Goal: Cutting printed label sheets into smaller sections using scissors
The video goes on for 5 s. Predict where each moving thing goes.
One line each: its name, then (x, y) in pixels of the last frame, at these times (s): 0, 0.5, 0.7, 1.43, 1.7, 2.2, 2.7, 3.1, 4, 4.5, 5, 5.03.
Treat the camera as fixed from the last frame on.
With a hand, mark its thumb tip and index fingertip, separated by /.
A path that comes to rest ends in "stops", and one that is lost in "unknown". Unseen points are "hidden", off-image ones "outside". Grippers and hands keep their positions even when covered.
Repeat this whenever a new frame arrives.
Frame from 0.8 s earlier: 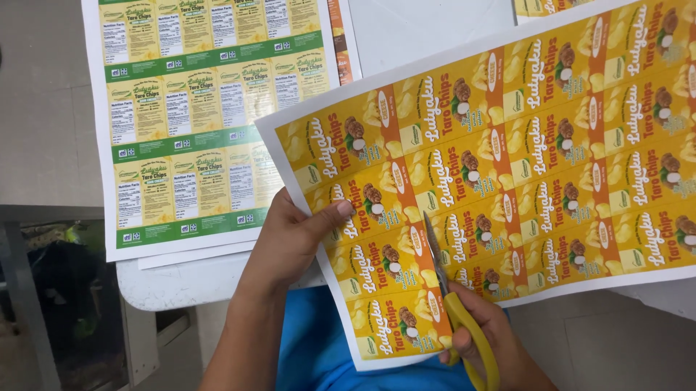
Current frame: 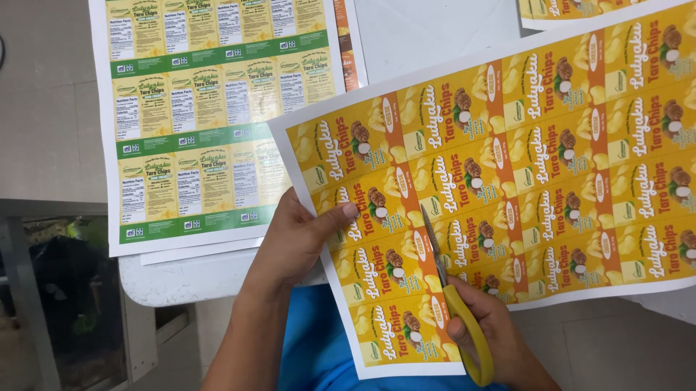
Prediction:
yellow-handled scissors: (449, 292) (447, 293) (449, 296) (448, 289) (447, 287) (449, 283) (448, 279) (449, 273) (448, 266) (453, 255) stops
orange-yellow taro chips label sheet: (517, 185) (510, 195) (513, 197) (519, 203) (516, 203) (522, 213) (523, 214) (526, 219) stops
left hand: (356, 207)/(356, 181) (356, 198)/(354, 168) (350, 181)/(354, 164) (354, 191)/(357, 173) (353, 191)/(355, 174) (359, 199)/(362, 180) (360, 200)/(364, 184) (364, 204)/(369, 183) (365, 202)/(370, 185) (371, 209)/(376, 191) stops
right hand: (451, 324)/(416, 282) (444, 319)/(417, 295) (451, 325)/(420, 283) (451, 317)/(414, 279) (447, 318)/(414, 282) (455, 323)/(407, 278) (449, 312)/(414, 270) (452, 310)/(410, 268) (446, 300)/(413, 266) (455, 291)/(411, 250) stops

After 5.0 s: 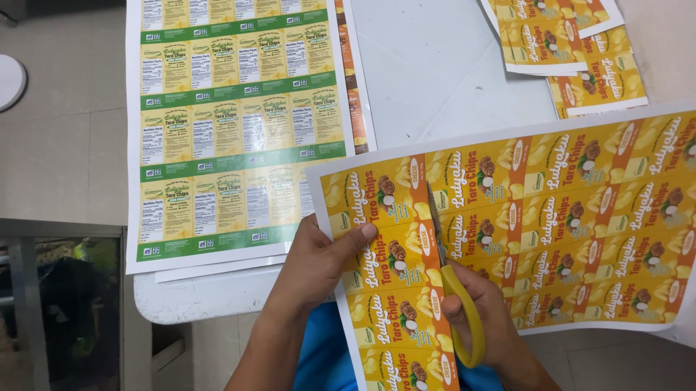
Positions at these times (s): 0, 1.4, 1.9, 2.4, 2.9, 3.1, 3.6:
yellow-handled scissors: (448, 272) (451, 258) (450, 256) (450, 247) (444, 239) (438, 225) (435, 184)
orange-yellow taro chips label sheet: (519, 240) (520, 246) (519, 246) (524, 248) (524, 244) (531, 238) (557, 224)
left hand: (373, 228)/(379, 213) (378, 233)/(384, 217) (377, 235)/(383, 219) (377, 237)/(383, 219) (373, 234)/(376, 218) (370, 229)/(375, 212) (367, 250)/(355, 221)
right hand: (447, 304)/(411, 270) (450, 291)/(416, 258) (453, 290)/(415, 261) (450, 277)/(415, 247) (444, 271)/(410, 245) (439, 250)/(406, 233) (442, 185)/(411, 193)

